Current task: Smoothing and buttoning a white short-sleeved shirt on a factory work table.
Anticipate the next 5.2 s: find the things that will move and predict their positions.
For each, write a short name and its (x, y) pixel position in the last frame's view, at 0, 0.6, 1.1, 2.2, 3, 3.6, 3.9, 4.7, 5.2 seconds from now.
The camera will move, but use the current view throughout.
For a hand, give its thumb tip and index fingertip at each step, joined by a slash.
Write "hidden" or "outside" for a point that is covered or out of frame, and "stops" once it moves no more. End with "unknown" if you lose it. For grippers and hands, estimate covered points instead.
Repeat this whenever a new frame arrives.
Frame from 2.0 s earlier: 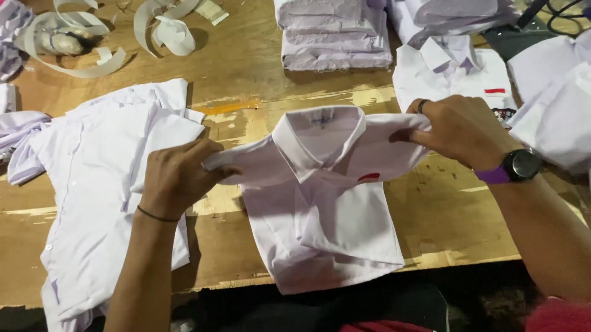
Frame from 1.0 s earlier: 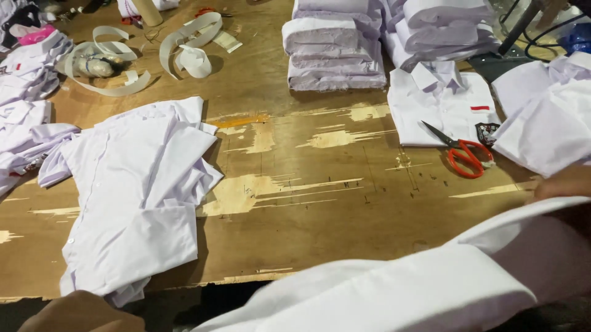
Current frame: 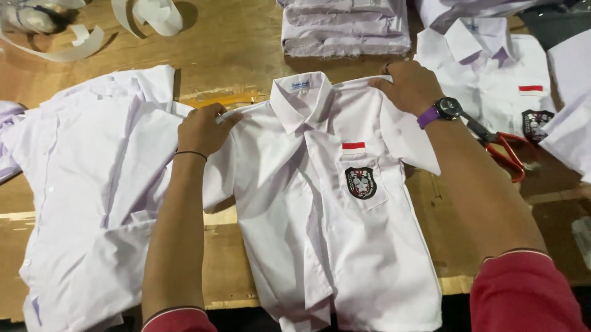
left hand: (239, 114)/(224, 124) (259, 120)/(255, 117) (335, 100)/(315, 106) (303, 91)/(317, 86) (307, 82)/(316, 79) (308, 79)/(314, 76) (314, 80)/(317, 76) (318, 211)/(315, 199) (320, 310)/(328, 283)
right hand: (368, 79)/(393, 88) (352, 100)/(355, 95) (360, 115)/(365, 107) (420, 114)/(423, 109) (451, 106)/(452, 102) (455, 109)/(458, 106) (439, 116)/(441, 102) (404, 111)/(401, 105) (293, 132)/(299, 122)

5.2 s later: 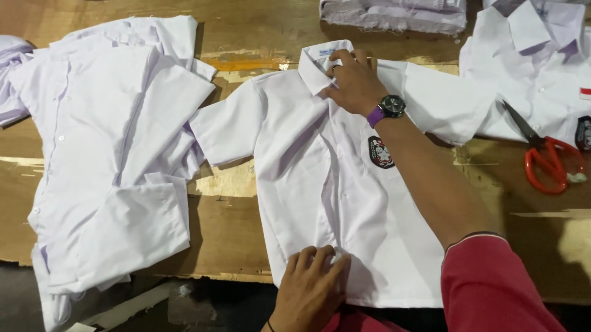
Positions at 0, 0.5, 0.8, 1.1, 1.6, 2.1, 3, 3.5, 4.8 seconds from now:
left hand: (334, 282)/(346, 258) (340, 316)/(338, 311) (334, 303)/(341, 292) (337, 307)/(337, 269) (311, 308)/(327, 276) (294, 302)/(254, 261) (382, 322)/(375, 307) (350, 325)/(352, 312) (290, 306)/(292, 297)
right hand: (321, 92)/(329, 82) (331, 66)/(342, 81) (327, 84)/(332, 72) (340, 220)/(337, 200) (370, 291)/(366, 286) (392, 286)/(385, 277) (411, 301)/(404, 291) (375, 313)/(371, 267) (387, 307)/(386, 276)

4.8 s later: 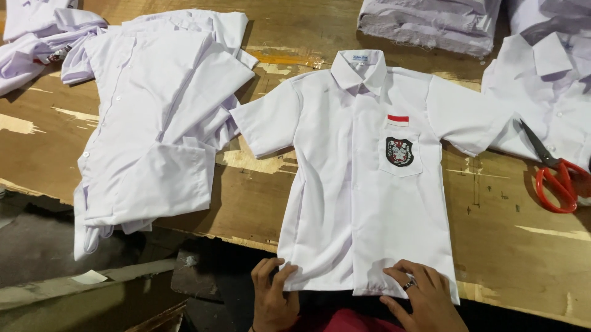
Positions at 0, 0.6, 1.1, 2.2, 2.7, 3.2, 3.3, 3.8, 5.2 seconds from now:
left hand: (291, 278)/(295, 268) (287, 282)/(283, 276) (277, 273)/(285, 275) (291, 291)/(276, 264) (294, 275)/(297, 273) (269, 281)/(272, 287) (275, 278)/(274, 277) (281, 261)/(282, 269) (338, 244)/(327, 219)
right hand: (383, 299)/(385, 270) (382, 115)/(378, 111) (334, 74)/(350, 70) (320, 68)/(321, 62) (278, 83)/(283, 85) (297, 75)/(296, 65) (323, 74)/(320, 63) (391, 240)/(392, 211) (486, 151)/(483, 153)

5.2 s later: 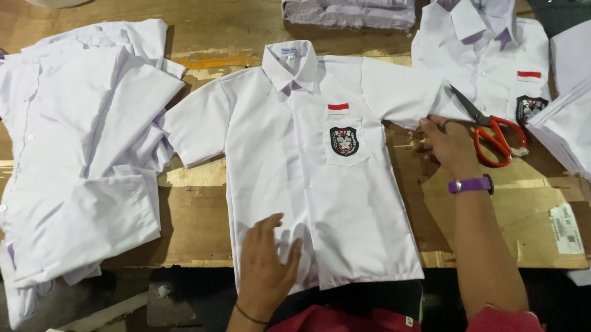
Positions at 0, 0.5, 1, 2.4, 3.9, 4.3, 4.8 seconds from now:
left hand: (297, 245)/(282, 221) (327, 269)/(313, 244) (339, 278)/(314, 267) (297, 281)/(300, 274) (276, 115)/(275, 104) (289, 123)/(290, 109) (296, 125)/(296, 115)
right hand: (422, 122)/(421, 124) (419, 97)/(425, 85) (287, 87)/(295, 82) (362, 278)/(348, 259) (297, 120)/(303, 121) (303, 118)/(309, 121) (307, 118)/(312, 119)

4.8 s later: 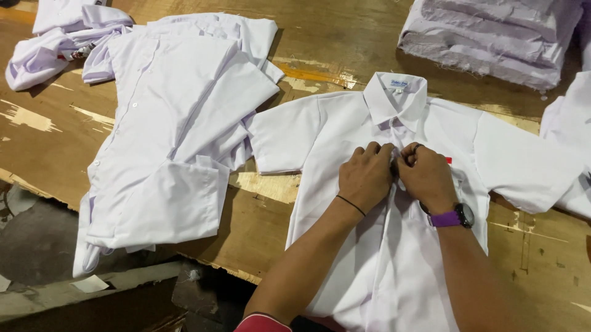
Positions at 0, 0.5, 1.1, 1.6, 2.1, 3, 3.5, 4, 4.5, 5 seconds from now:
left hand: (386, 167)/(387, 156) (391, 156)/(386, 155) (386, 161)/(389, 155) (388, 156)/(393, 150) (389, 156)/(394, 149) (392, 152)/(393, 147) (387, 150)/(390, 148) (383, 153)/(393, 145) (389, 157)/(392, 151) (390, 154)/(392, 150)

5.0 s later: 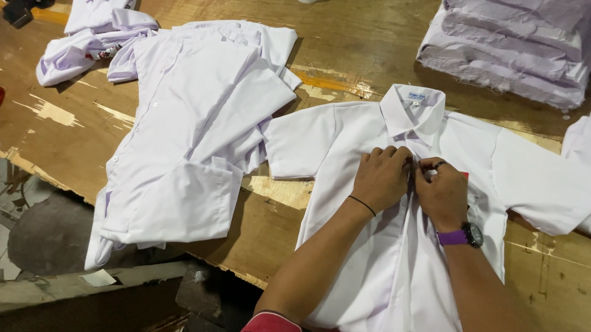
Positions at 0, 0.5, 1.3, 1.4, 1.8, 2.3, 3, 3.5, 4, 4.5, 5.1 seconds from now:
left hand: (406, 166)/(407, 162) (407, 165)/(406, 162) (401, 164)/(403, 161) (400, 165)/(403, 161) (407, 164)/(404, 162) (403, 166)/(405, 163) (398, 163)/(404, 158) (400, 164)/(402, 155) (396, 165)/(399, 154) (396, 166)/(395, 151) (402, 184)/(395, 160)
right hand: (417, 172)/(418, 170) (421, 168)/(415, 165) (416, 175)/(414, 167) (413, 174)/(414, 168) (411, 175)/(415, 167) (411, 173)/(416, 166) (415, 173)/(414, 167) (410, 173)/(412, 168) (415, 168)/(412, 168) (414, 172)/(412, 167) (425, 151)/(422, 140)

